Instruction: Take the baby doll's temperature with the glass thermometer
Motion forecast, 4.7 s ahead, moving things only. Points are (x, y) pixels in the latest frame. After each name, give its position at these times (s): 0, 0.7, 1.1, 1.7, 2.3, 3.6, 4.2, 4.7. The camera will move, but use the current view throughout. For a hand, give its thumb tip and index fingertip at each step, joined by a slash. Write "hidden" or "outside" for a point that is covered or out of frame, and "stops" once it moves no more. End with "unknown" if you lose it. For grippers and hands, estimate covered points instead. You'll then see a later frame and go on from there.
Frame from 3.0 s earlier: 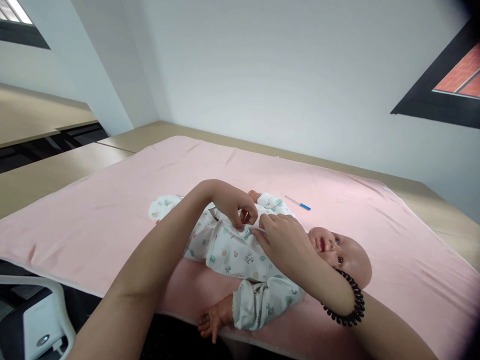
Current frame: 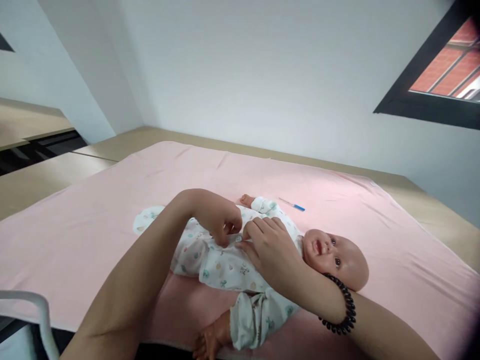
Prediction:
left hand: (224, 241)/(222, 237) (217, 242)/(218, 237) (215, 240)/(221, 236) (217, 243)/(221, 235) (242, 242)/(242, 231) (249, 238)/(242, 233) (245, 231)/(244, 234) (235, 230)/(241, 232)
right hand: (241, 240)/(247, 238) (243, 236)/(251, 238) (253, 232)/(252, 234) (260, 234)/(265, 232) (277, 235)/(274, 236) (278, 233)/(277, 246) (276, 236)/(275, 243) (278, 232)/(279, 240)

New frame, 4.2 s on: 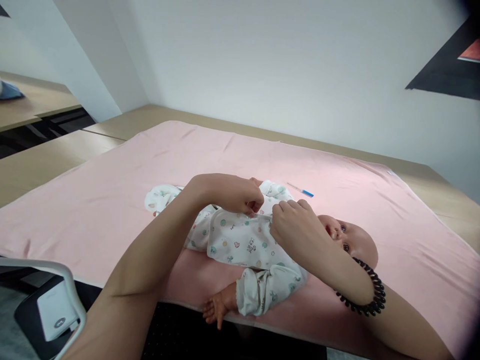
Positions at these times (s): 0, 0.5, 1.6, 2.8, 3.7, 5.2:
left hand: (251, 214)/(249, 217) (241, 213)/(247, 215) (229, 196)/(225, 192) (237, 191)/(242, 187) (265, 171)/(264, 174) (256, 167)/(253, 171)
right hand: (282, 221)/(280, 228) (284, 217)/(284, 225) (289, 215)/(290, 225) (313, 223)/(302, 235) (312, 228)/(296, 235) (310, 230)/(295, 236)

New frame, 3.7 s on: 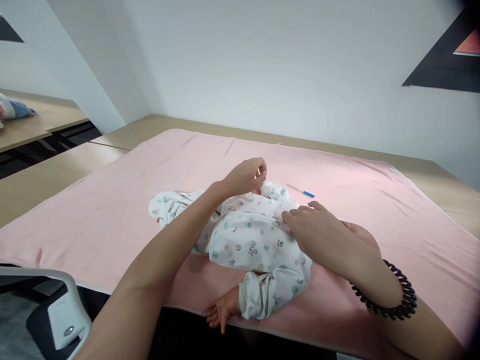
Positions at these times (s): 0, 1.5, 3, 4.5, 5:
left hand: (264, 174)/(263, 177) (255, 171)/(253, 175) (260, 184)/(266, 182) (258, 175)/(256, 182) (258, 177)/(257, 184)

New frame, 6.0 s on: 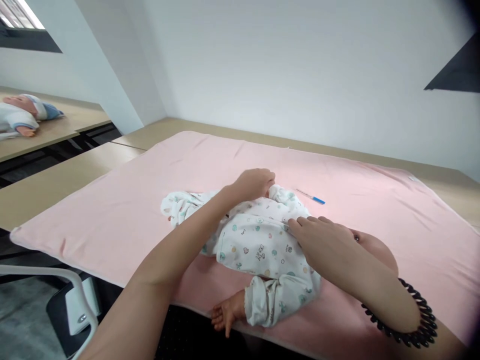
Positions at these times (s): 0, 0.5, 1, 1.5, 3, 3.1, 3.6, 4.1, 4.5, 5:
left hand: (273, 182)/(267, 188) (271, 185)/(270, 189) (271, 181)/(275, 181) (259, 173)/(259, 176) (267, 181)/(262, 186) (265, 181)/(260, 185) (260, 178)/(258, 180) (267, 181)/(264, 182) (273, 193)/(271, 189) (268, 188)/(275, 192)
right hand: (320, 243)/(297, 238) (316, 240)/(299, 239) (315, 242)/(299, 239) (313, 243)/(298, 239) (316, 242)/(300, 240) (316, 243)/(300, 241) (317, 242)/(306, 248) (320, 241)/(302, 244) stops

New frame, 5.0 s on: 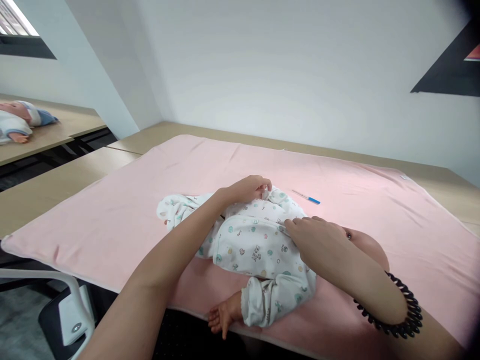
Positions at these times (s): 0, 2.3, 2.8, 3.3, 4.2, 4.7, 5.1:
glass thermometer with blue end: (306, 197) (303, 194) (303, 196) (305, 191) (317, 167) (299, 171) (329, 165)
right hand: (316, 242)/(296, 244) (317, 202)/(317, 201) (317, 200)/(320, 200) unknown

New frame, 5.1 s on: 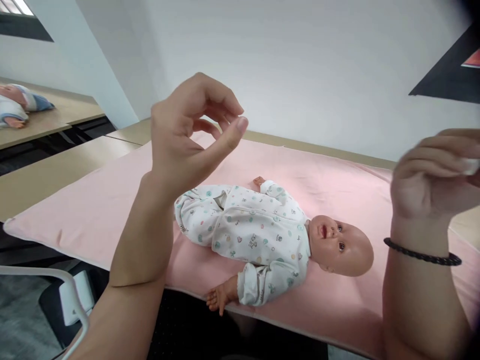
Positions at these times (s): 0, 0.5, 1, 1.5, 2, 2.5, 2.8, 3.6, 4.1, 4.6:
glass thermometer with blue end: (326, 161) (352, 158) (328, 173) (447, 151) (459, 146) (336, 158) (323, 147) (318, 151) (312, 153) (306, 186)
left hand: (245, 124)/(242, 121) (240, 206)/(235, 203) (243, 216)/(239, 208) (245, 199)/(246, 196) (260, 142)/(263, 136) (259, 135)/(261, 128) (266, 141)/(273, 128) (274, 147)/(270, 150) (273, 152)/(273, 148) (301, 226)/(297, 222)
right hand: (445, 143)/(408, 131) (388, 164)/(394, 160) (372, 168)/(375, 167) (407, 157)/(399, 158) (424, 151)/(415, 150) (357, 160)/(360, 157) (368, 152)/(371, 152) (365, 158)/(360, 159) (350, 164)/(349, 157) (318, 188)/(319, 187)

